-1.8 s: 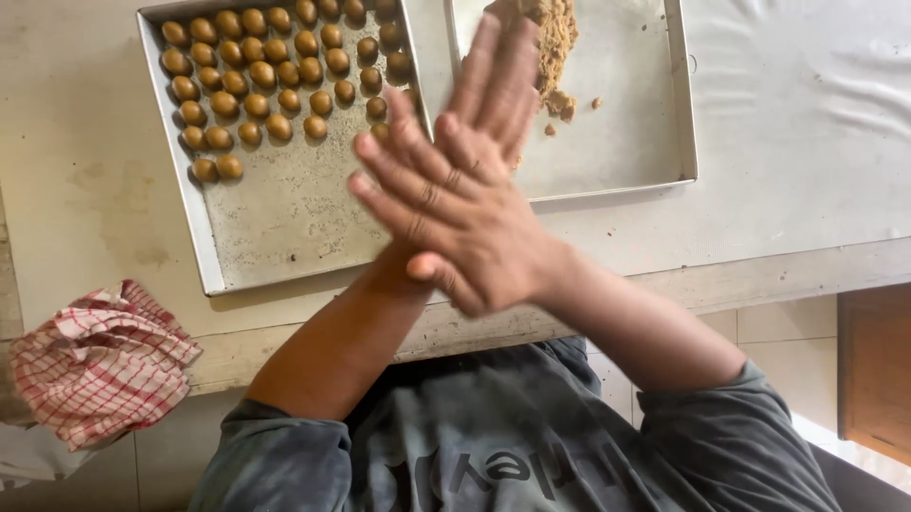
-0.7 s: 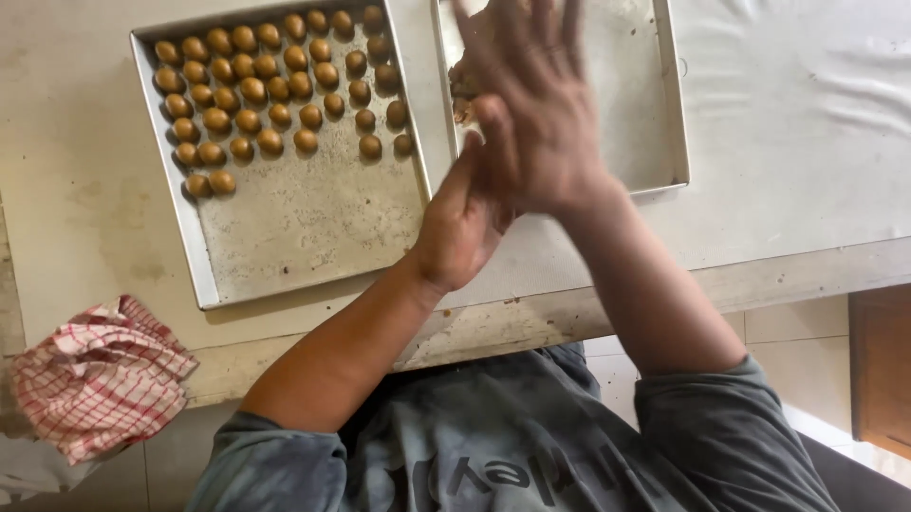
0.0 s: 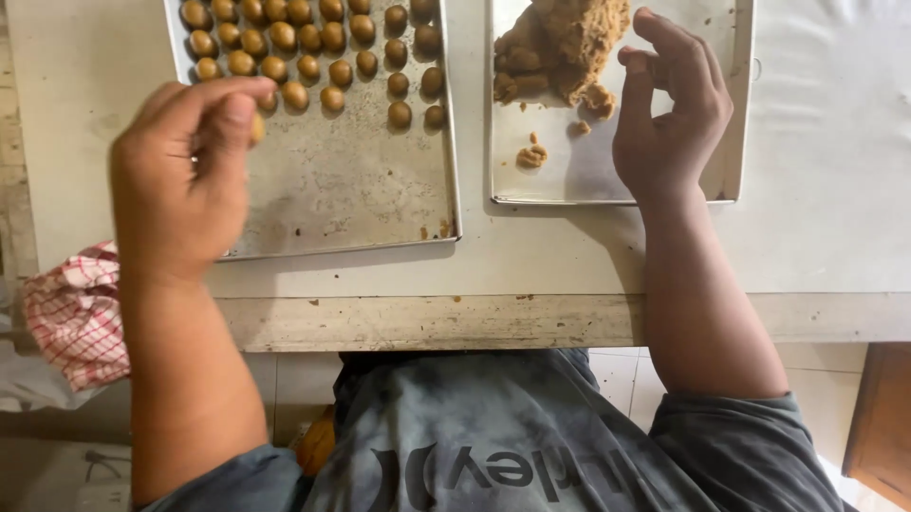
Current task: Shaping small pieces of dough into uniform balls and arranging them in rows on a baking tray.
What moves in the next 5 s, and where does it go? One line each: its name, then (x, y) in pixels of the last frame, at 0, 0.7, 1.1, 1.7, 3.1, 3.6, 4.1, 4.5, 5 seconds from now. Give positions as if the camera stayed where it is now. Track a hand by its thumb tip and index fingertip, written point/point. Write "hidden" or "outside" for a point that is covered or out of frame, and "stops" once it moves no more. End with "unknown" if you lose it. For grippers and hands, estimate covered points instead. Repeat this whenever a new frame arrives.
small dough ball: (256, 129) (272, 125) (278, 134) stops
small dough ball: (531, 156) (531, 156) (531, 156) (531, 156) (531, 156) (531, 156) (638, 92) (595, 107) (658, 71)
left hand: (247, 105)/(269, 99) (278, 132)/(269, 120) (299, 150)/(259, 110) (313, 154)/(277, 86) (405, 72)/outside (432, 81)/outside (489, 78)/outside (427, 52)/outside (356, 40)/outside
right hand: (644, 54)/(639, 23) (642, 59)/(625, 30) (638, 59)/(616, 39) (638, 61)/(615, 44) (627, 66)/(608, 49) (525, 165)/(527, 129) (635, 89)/(635, 72) (595, 101)/(596, 94) (679, 71)/(651, 42)

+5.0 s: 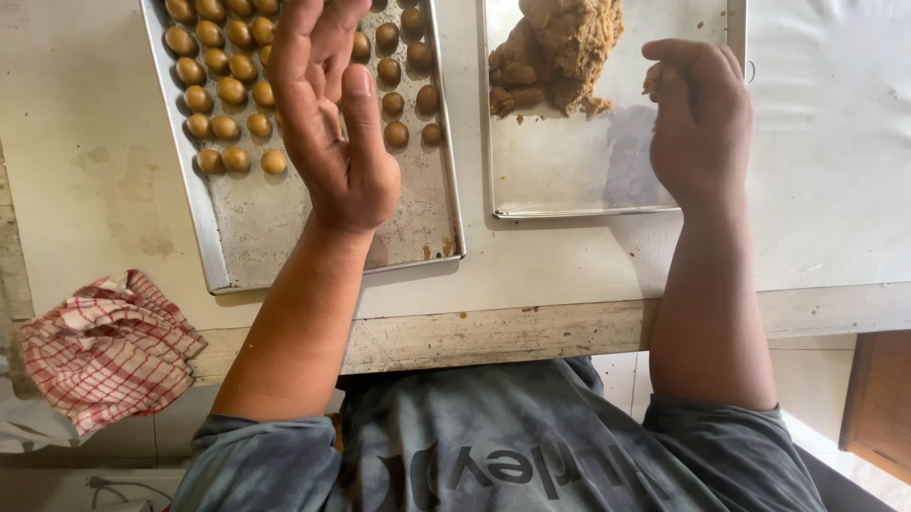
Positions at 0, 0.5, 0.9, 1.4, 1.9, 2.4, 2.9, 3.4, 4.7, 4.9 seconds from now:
small dough ball: (653, 81) (609, 105) hidden hidden hidden hidden hidden hidden hidden hidden
left hand: (354, 77)/(315, 1) (280, 71)/(216, 5) (404, 91)/(433, 64) (451, 111)/(531, 66) (528, 178)/(588, 182) (542, 321)/(546, 322) (528, 252)/(549, 214) (348, 193)/(443, 136) (467, 182)/(593, 164) (435, 173)/(549, 144)
right hand: (675, 82)/(646, 53) (615, 106)/(617, 77) (637, 79)/(624, 62) (507, 163)/(495, 74) (539, 183)/(528, 98) (592, 316)/(572, 284) (527, 300)/(537, 245) (425, 319)/(408, 261) (426, 377)/(371, 266) (461, 335)/(406, 240)

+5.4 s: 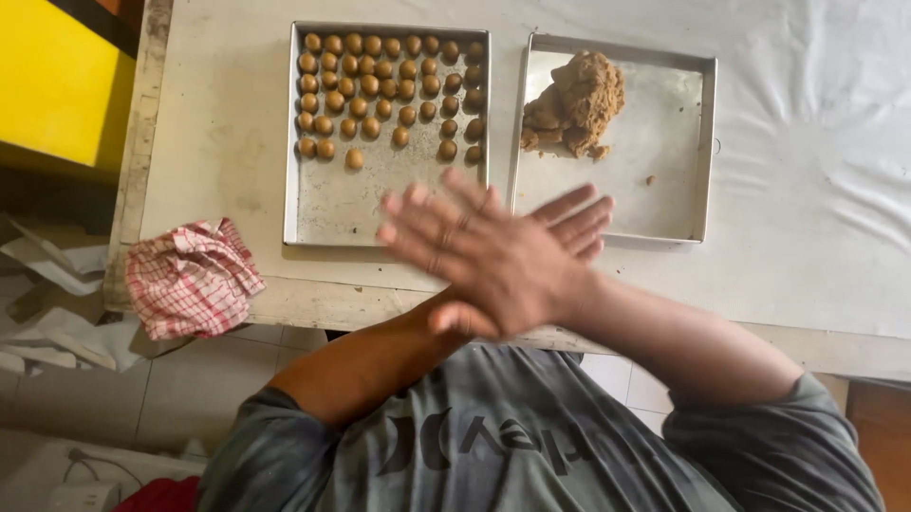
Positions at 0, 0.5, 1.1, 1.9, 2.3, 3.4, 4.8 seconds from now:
left hand: (446, 166)/(549, 152) (508, 244)/(537, 221) (428, 147)/(420, 120) (431, 146)/(432, 121) (427, 137)/(432, 123) (438, 168)/(441, 115) (467, 192)/(464, 137)
right hand: (440, 328)/(390, 236) (499, 203)/(490, 129) (566, 193)/(545, 183) (569, 191)/(550, 174) (563, 194)/(547, 174) (565, 198)/(540, 191) (567, 129)/(612, 77)

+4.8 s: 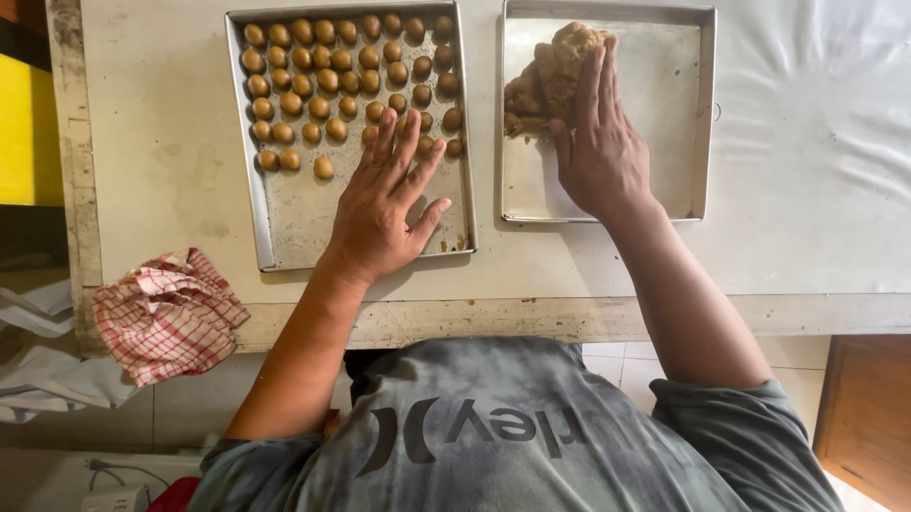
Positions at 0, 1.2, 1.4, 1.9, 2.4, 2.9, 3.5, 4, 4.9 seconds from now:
small dough ball: hidden hidden (563, 143) (561, 169) (588, 176) (574, 163) (567, 162) (560, 161) (548, 160)
left hand: (450, 196)/(440, 140) (446, 195)/(446, 146) (442, 193)/(443, 149) (440, 193)/(444, 159) (440, 191)/(444, 162) (446, 193)/(456, 170) (560, 171)/(568, 141) (555, 172)/(555, 150) (553, 183)/(544, 162)
right hand: (553, 114)/(600, 51) (558, 161)/(588, 111) (550, 194)/(558, 146) (569, 184)/(571, 142) (602, 181)/(587, 157) (582, 174)/(574, 157) (564, 142)/(560, 125) (571, 170)/(560, 142) (543, 169)/(548, 157)

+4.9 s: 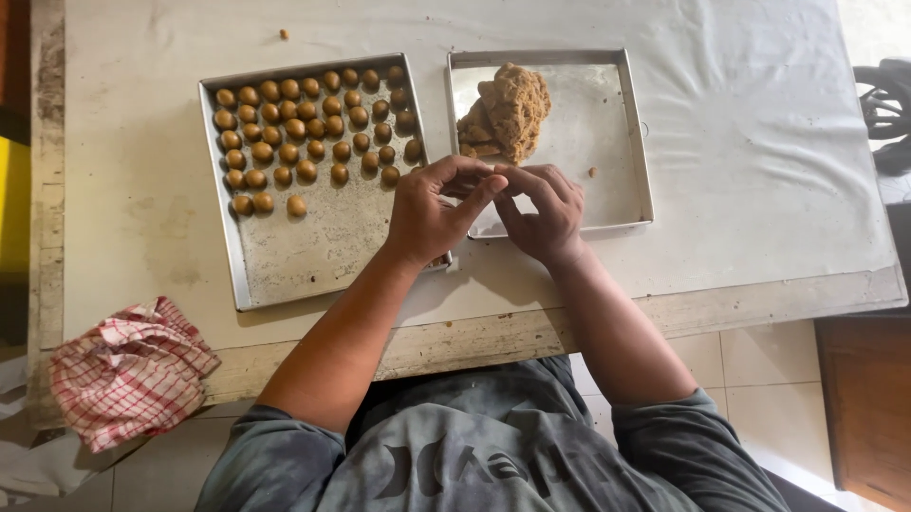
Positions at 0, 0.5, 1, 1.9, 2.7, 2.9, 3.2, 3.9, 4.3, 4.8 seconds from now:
small dough ball: (498, 171) (499, 172) (499, 176) (512, 195) (505, 187) (503, 185) (485, 192) (438, 212) (411, 223) (412, 222)
left hand: (504, 186)/(495, 172) (503, 185)/(498, 168) (504, 193)/(496, 175) (510, 200)/(506, 190) (503, 189)/(496, 174) (505, 200)/(508, 169) (471, 163)/(491, 136) (359, 145)/(441, 107) (324, 145)/(395, 88) (368, 157)/(449, 115)
right hand: (497, 182)/(499, 169) (497, 180)/(497, 169) (507, 181)/(504, 173) (532, 173)/(523, 163) (527, 158)/(525, 128) (512, 168)/(526, 154) (493, 178)/(490, 165) (428, 262)/(398, 239) (440, 294)/(410, 247) (432, 265)/(411, 208)

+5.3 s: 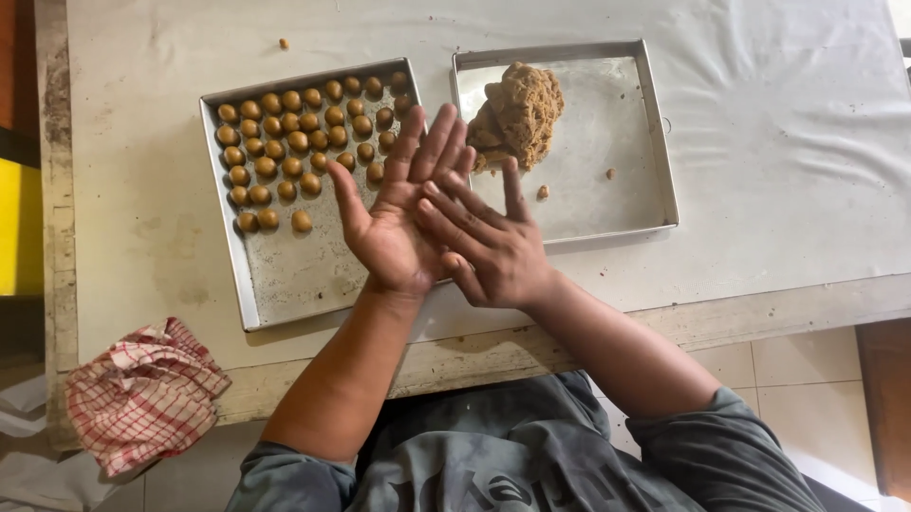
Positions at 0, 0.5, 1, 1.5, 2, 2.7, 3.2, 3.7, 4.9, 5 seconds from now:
left hand: (328, 171)/(419, 113) (338, 168)/(415, 118) (346, 180)/(423, 129) (334, 179)/(417, 126) (304, 178)/(383, 112) (357, 172)/(451, 127) (320, 180)/(396, 116) (329, 174)/(400, 112) (325, 179)/(404, 118) (322, 177)/(401, 116)
right hand: (445, 267)/(418, 212) (456, 289)/(423, 255) (443, 316)/(410, 271) (439, 284)/(407, 243) (447, 283)/(413, 245) (452, 259)/(422, 204) (443, 305)/(405, 256) (453, 291)/(414, 248) (443, 258)/(412, 227) (447, 261)/(413, 234)

